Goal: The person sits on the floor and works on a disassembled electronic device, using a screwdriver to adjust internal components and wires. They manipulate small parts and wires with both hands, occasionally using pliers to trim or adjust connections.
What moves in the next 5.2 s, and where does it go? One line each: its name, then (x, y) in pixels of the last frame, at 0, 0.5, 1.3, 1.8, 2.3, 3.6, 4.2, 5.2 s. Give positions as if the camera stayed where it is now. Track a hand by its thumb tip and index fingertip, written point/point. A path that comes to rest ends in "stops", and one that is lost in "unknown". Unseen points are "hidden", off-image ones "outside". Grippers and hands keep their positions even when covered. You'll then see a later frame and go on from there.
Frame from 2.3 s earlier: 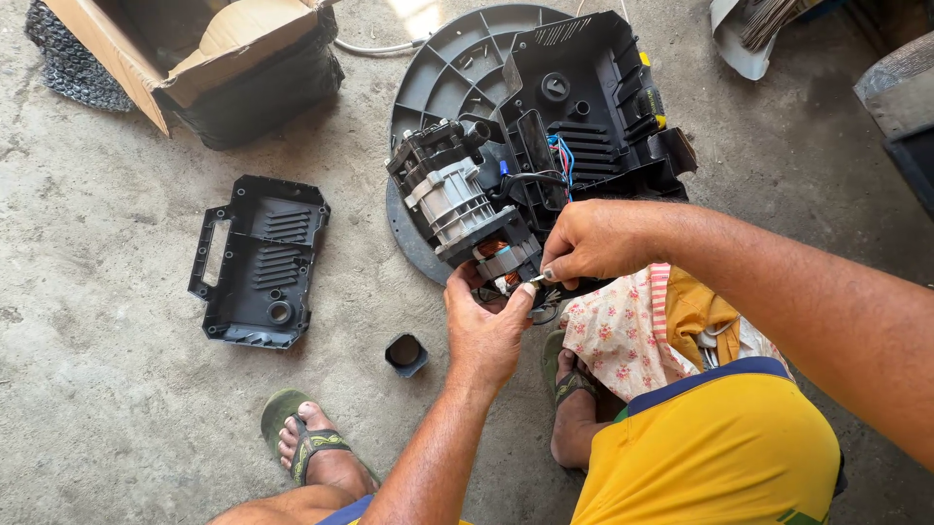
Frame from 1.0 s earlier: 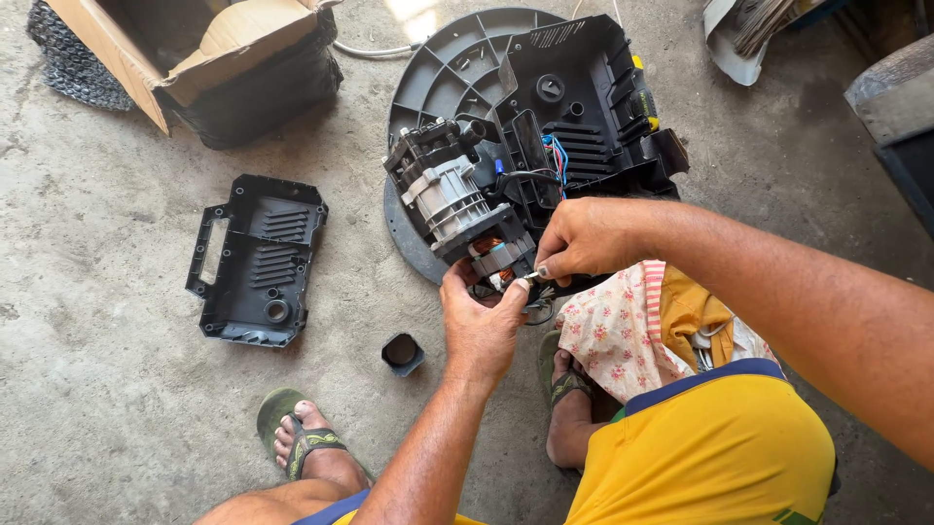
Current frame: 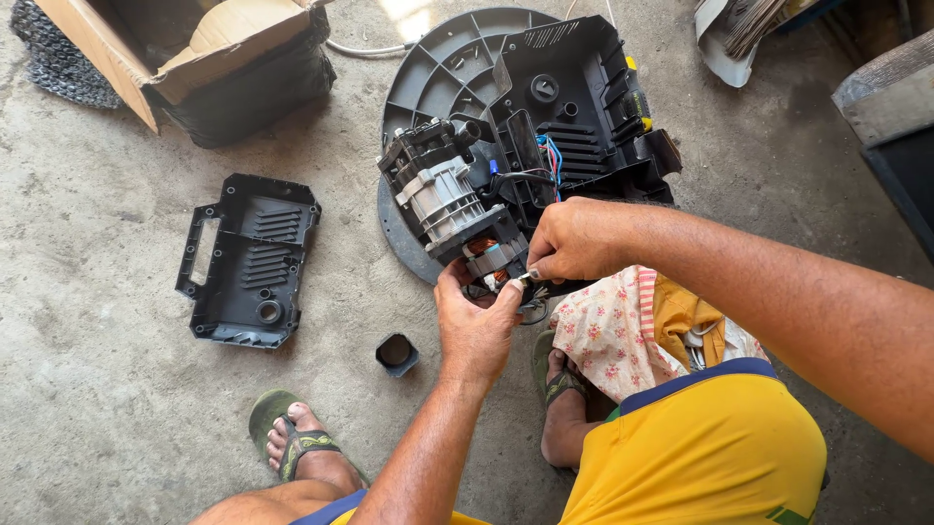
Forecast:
red-handled screwdriver: (527, 276) (526, 275) (530, 277) (529, 275) (527, 274) (547, 264) (527, 281) (521, 280)
right hand: (537, 276)/(536, 275) (539, 277)/(535, 273) (544, 280)/(538, 278) (541, 277)/(535, 271) (542, 280)/(533, 273) (556, 268)/(551, 263) (538, 286)/(525, 275) (535, 285)/(520, 274)

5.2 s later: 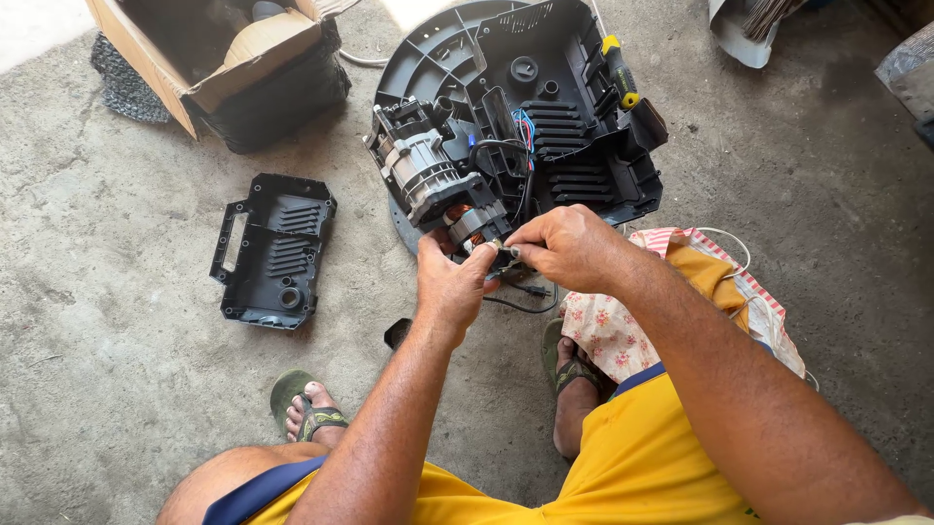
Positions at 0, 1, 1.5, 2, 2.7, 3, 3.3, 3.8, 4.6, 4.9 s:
red-handled screwdriver: (506, 249) (501, 244) (500, 244) (592, 251) (556, 200) (564, 197) (560, 196) (574, 200) (592, 231) (593, 233)
left hand: (490, 249)/(446, 234) (489, 246)/(443, 228) (488, 242)/(445, 221) (480, 245)/(443, 224) (496, 241)/(443, 217) (494, 239)/(444, 215) (477, 239)/(446, 220) (492, 239)/(442, 221) (488, 247)/(436, 218) (476, 235)/(436, 218)
right hand: (518, 252)/(507, 245) (516, 248)/(505, 246) (507, 248)/(500, 244) (558, 169)/(543, 175) (577, 163)/(573, 160) (588, 163)/(584, 159) (579, 164)/(576, 160) (582, 166)/(580, 163) (596, 176)/(583, 169) (596, 179)/(584, 172)

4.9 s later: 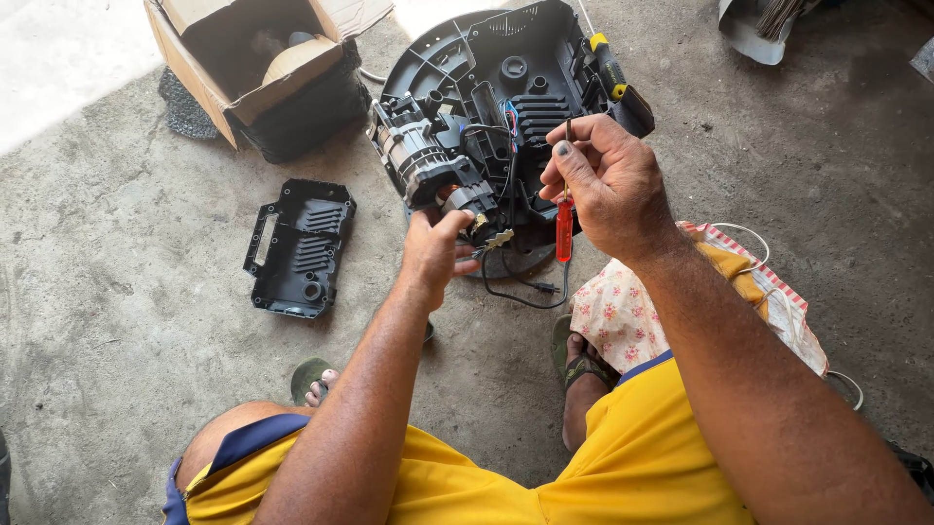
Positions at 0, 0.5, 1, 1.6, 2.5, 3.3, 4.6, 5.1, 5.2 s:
silver motor and pump assembly: (426, 166) (427, 163) (426, 163) (427, 162) (444, 157) (441, 143) (441, 122) (439, 117) (447, 113)
red-handled screwdriver: (565, 200) (567, 201) (565, 201) (568, 200) (575, 269) (561, 237) (559, 214) (560, 197) (566, 194)
left hand: (468, 215)/(438, 206) (482, 217)/(437, 203) (481, 217)/(435, 202) (481, 209)/(437, 199) (414, 186)/(400, 196) (453, 138)/(448, 154) (452, 119)/(416, 145) (439, 102)/(439, 122) (449, 100)/(439, 123)
right hand: (561, 147)/(552, 143) (559, 150)/(550, 147) (558, 149)/(548, 145) (562, 143)/(553, 141) (495, 200)/(514, 184) (517, 195)/(510, 184) (529, 154)/(529, 163) (535, 129)/(536, 148) (540, 125)/(545, 146)

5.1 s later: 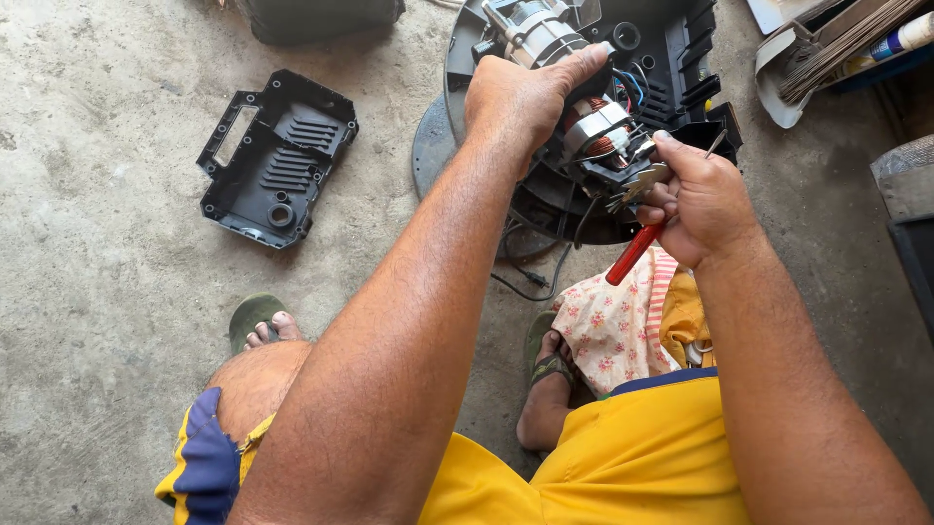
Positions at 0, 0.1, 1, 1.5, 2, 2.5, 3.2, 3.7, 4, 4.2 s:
silver motor and pump assembly: (566, 73) (573, 73) (584, 71) (576, 83) (575, 81) (574, 85) (587, 64) (585, 63) (578, 62) (578, 66)
left hand: (597, 59)/(561, 79) (604, 61)/(553, 79) (618, 64)/(524, 63) (610, 67)/(520, 66) (610, 69)/(521, 68) (610, 67)/(518, 72) (609, 65)/(515, 56) stops
right hand: (663, 135)/(657, 157) (669, 133)/(664, 158) (612, 219)/(666, 139) (594, 224)/(654, 157) (596, 230)/(647, 162) (596, 225)/(660, 155) (627, 184)/(673, 128) (630, 189)/(677, 123) (626, 193)/(675, 122) (626, 199)/(674, 128)

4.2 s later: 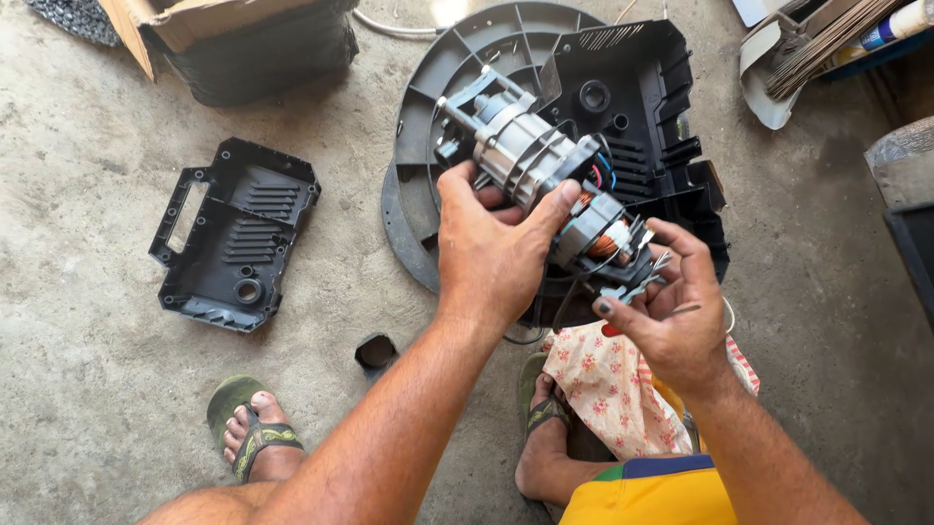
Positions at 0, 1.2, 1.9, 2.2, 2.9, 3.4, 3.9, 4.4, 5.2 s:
red-handled screwdriver: (642, 321) (740, 287) (903, 271) (813, 303) (720, 299) (708, 310) (722, 298) (695, 311) (685, 312)
left hand: (570, 190)/(471, 164) (549, 207)/(473, 165) (543, 199)/(467, 166) (545, 198)/(469, 164) (557, 194)/(467, 162) (562, 196)/(469, 162) (563, 196)/(470, 160) (561, 191)/(467, 160) (561, 200)/(556, 117)
right hand: (605, 304)/(651, 225) (750, 250)/(721, 205) (872, 223)/(770, 216) (752, 263)/(690, 264) (662, 269)/(662, 268) (653, 268)/(665, 267) (660, 264)/(665, 266) (647, 266)/(658, 265) (630, 269)/(646, 255)

